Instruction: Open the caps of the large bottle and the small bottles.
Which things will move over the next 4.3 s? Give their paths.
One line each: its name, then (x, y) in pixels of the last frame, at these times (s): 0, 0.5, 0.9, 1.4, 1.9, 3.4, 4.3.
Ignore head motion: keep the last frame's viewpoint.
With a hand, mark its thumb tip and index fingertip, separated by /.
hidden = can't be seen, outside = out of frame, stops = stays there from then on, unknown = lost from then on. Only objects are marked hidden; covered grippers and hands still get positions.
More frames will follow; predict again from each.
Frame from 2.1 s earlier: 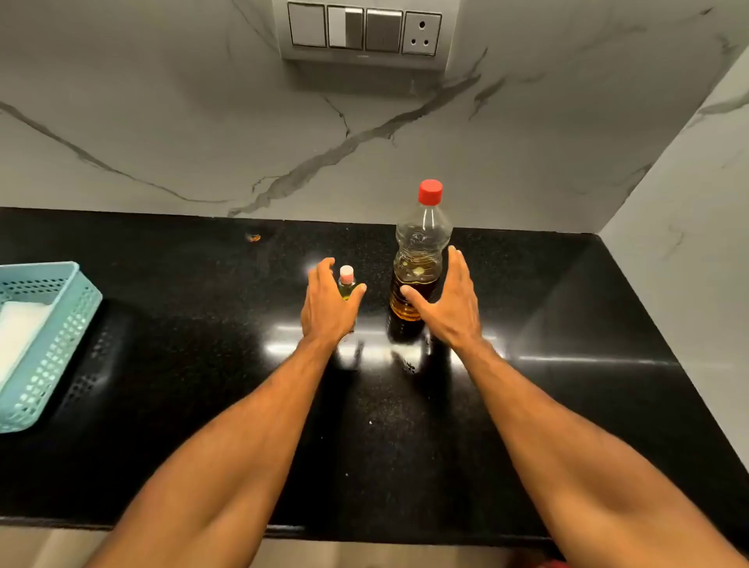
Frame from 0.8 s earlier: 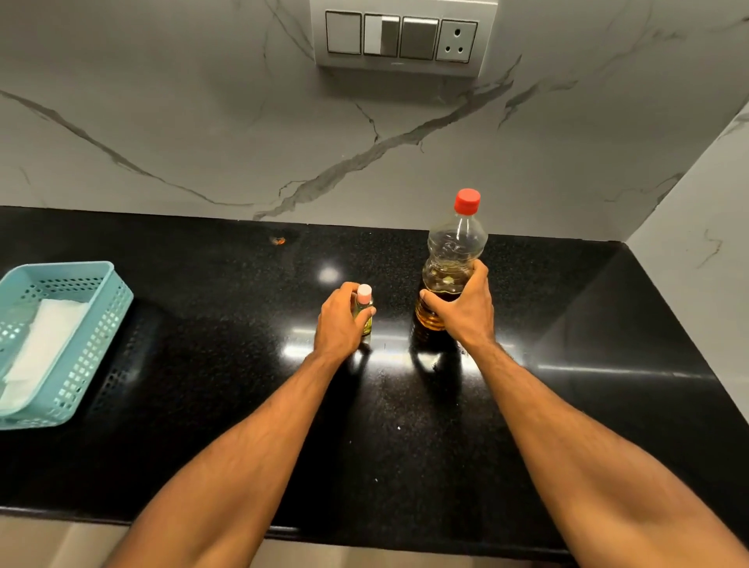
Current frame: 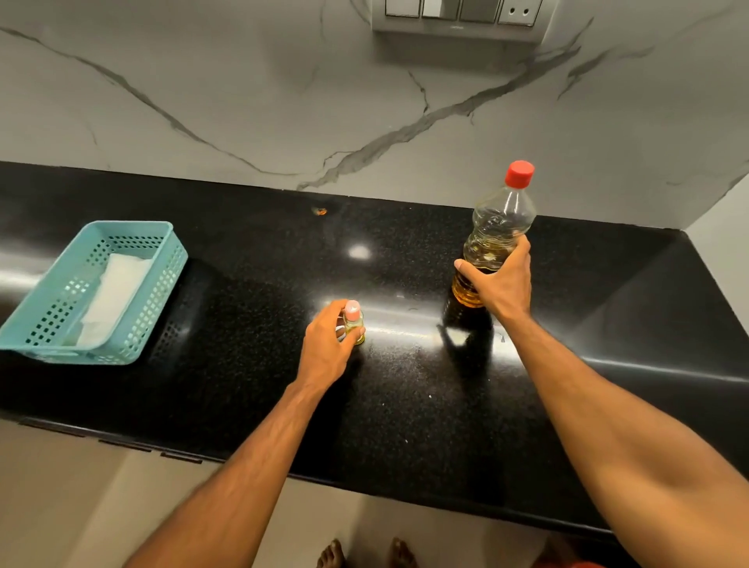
large clear oil bottle: (493, 242) (487, 282) (491, 339) (493, 340) (497, 343) stops
small clear bottle: (353, 328) (352, 328) (334, 324) stops
red bottle cap: (521, 170) (519, 210) (538, 272) stops
small pink cap: (352, 309) (350, 310) (331, 305) stops
left hand: (361, 331)/(356, 310) (356, 332)/(354, 312) (337, 329)/(339, 309) (398, 298)/(395, 253) (549, 295)/(556, 256) (555, 288)/(529, 240) (559, 283)/(541, 254)
right hand: (458, 261)/(512, 234) (456, 304)/(499, 280) (455, 357)/(510, 323) stops

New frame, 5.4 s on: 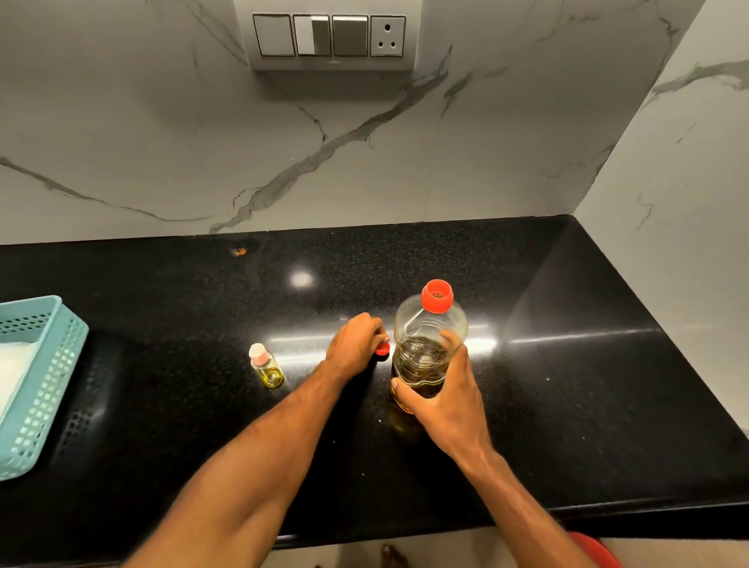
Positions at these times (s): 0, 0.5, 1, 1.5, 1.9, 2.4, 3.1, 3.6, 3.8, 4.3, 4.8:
small clear bottle: (268, 371) (276, 375) (284, 379) (320, 387) (325, 392) (334, 375) (337, 377) (330, 372) (336, 379) (338, 386) (325, 394)
small pink cap: (258, 353) (264, 355) (270, 358) (304, 368) (311, 367) (323, 351) (304, 330) (291, 314) (271, 359) (270, 397) (260, 404)
left hand: (382, 337)/(376, 345) (283, 318)/(281, 304) (279, 363)/(278, 347) (314, 375)/(310, 350) (340, 378)/(289, 367) (336, 358)/(337, 331) (326, 368)/(352, 351) (305, 312)/(303, 308) (282, 360)/(287, 346) (282, 410)/(277, 407) (288, 401)/(267, 365)
right hand: (392, 383)/(439, 333) (398, 401)/(457, 338) (303, 418)/(315, 376) (287, 393)/(295, 374) (291, 394)/(298, 379) (301, 377)/(312, 359) (305, 380)/(315, 357) (298, 378)/(316, 372) (306, 385)/(321, 375) (309, 398)/(326, 386) (306, 415)/(327, 366)

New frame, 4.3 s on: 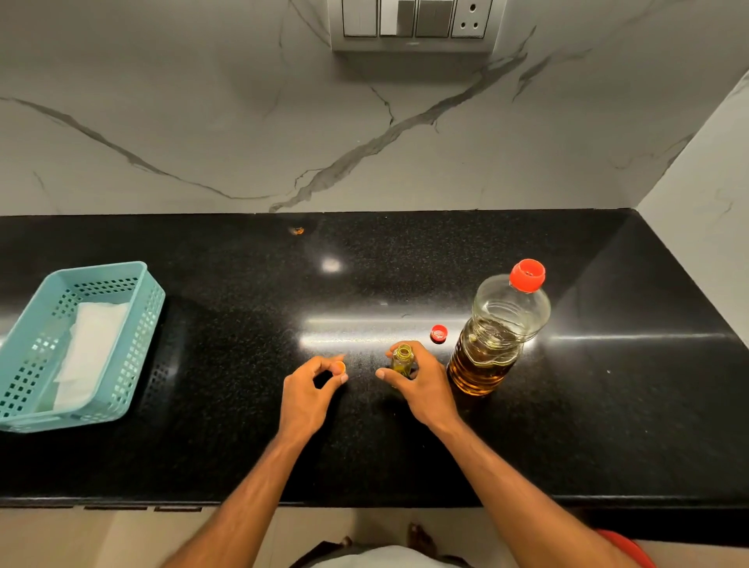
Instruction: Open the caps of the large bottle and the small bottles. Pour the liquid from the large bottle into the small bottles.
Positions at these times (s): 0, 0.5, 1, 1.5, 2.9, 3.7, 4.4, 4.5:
large clear oil bottle: (496, 335) (496, 335) (496, 335) (493, 332) (488, 311) (515, 295) (526, 283) (524, 286)
small clear bottle: (403, 362) (391, 368) (391, 368) (390, 352) (405, 335) (410, 328) stops
left hand: (346, 380)/(344, 377) (359, 371)/(342, 336) (414, 378)/(395, 339) (405, 363)/(395, 339) (426, 345)/(417, 308) (436, 339)/(422, 302) stops
right hand: (375, 371)/(390, 361) (372, 387)/(391, 343) (493, 383)/(548, 341) (460, 335)/(501, 298) (481, 349)/(486, 280) (500, 332)/(497, 260) (512, 325)/(503, 249) (512, 324)/(504, 249)

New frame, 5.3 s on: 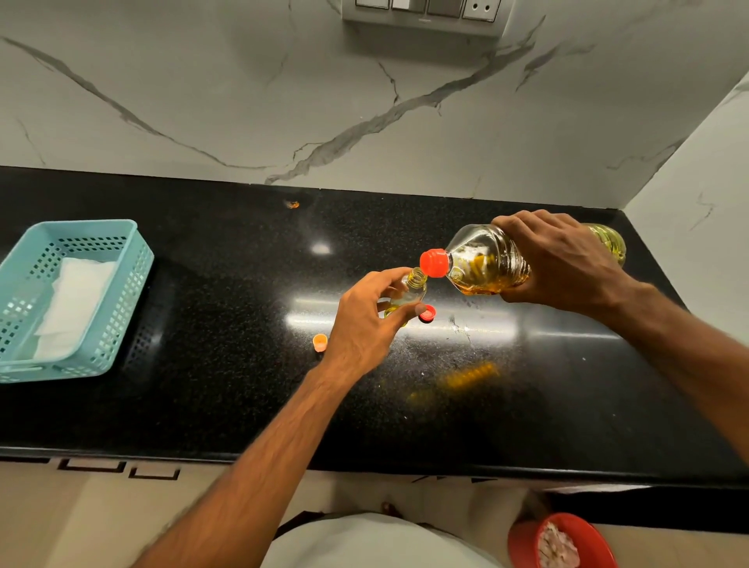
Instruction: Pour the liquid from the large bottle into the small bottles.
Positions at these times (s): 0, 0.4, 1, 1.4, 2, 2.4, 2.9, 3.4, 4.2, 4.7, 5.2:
large clear oil bottle: (518, 255) (519, 253) (523, 251) (522, 249) (524, 247) (524, 245) stops
right hand: (502, 297)/(498, 224) (504, 296)/(498, 221) (509, 297)/(499, 219) (507, 293)/(497, 218) (512, 293)/(498, 214) (513, 290)/(498, 212) (513, 289)/(496, 211) stops

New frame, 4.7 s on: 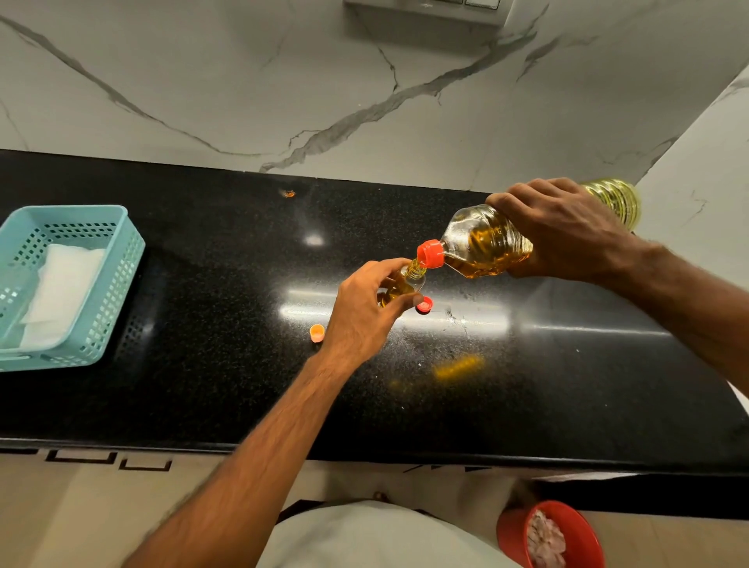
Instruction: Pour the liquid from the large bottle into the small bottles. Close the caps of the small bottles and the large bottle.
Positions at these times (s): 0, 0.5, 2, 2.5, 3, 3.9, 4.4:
large clear oil bottle: (522, 231) (522, 232) (520, 230) (516, 234) (491, 260) (487, 285) (482, 289)
small clear bottle: (401, 282) (402, 283) (403, 282) (403, 280) (407, 281) (365, 319) (365, 329)
left hand: (423, 295)/(412, 261) (423, 297)/(412, 261) (422, 295)/(412, 261) (421, 292)/(413, 260) (423, 287)/(411, 255) (382, 328)/(372, 304) (379, 339)/(370, 315)
right hand: (510, 277)/(494, 197) (508, 276)/(495, 198) (508, 275)/(493, 197) (503, 276)/(492, 198) (476, 300)/(483, 229) (459, 285)/(502, 258) (454, 309)/(500, 273)

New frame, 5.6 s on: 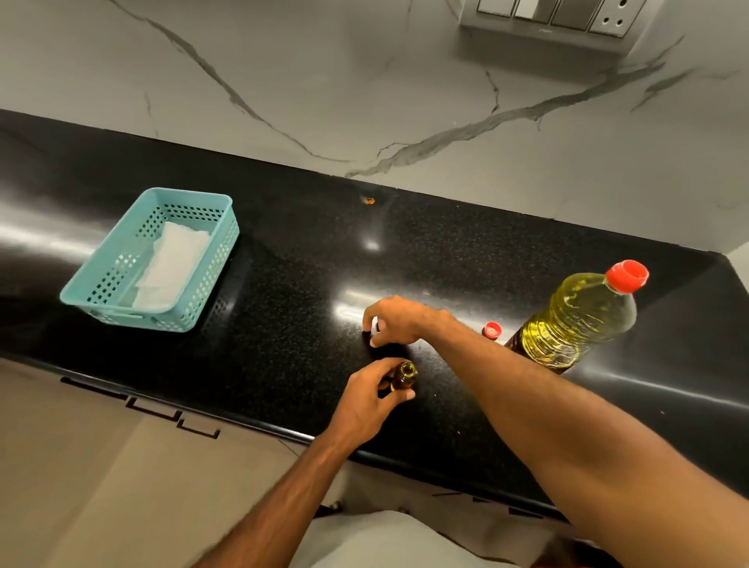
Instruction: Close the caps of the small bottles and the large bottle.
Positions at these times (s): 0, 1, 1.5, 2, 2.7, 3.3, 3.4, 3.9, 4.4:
small clear bottle: (400, 377) (425, 356) (417, 360) (422, 355) (418, 359) (425, 351) (424, 347) stops
red bottle cap: (491, 330) (491, 330) (491, 330) (491, 330) (491, 330) hidden hidden hidden (724, 244)
small pink cap: (376, 327) (445, 347) (434, 342) (435, 342) (437, 341) (431, 337) (429, 333) stops
left hand: (412, 391)/(410, 361) (436, 370)/(440, 347) (436, 368)/(438, 350) (436, 367)/(438, 345) (434, 368)/(441, 351) (433, 364)/(433, 340) (431, 361)/(429, 336) (427, 370)/(415, 318) (557, 310)/(536, 259)
right hand: (370, 344)/(368, 330) (439, 352)/(429, 338) (418, 345)/(434, 333) (417, 356)/(448, 333) (415, 340)/(442, 328) (441, 310)/(454, 306) (463, 321)/(471, 303) (475, 336)/(465, 331) (694, 260)/(710, 229)

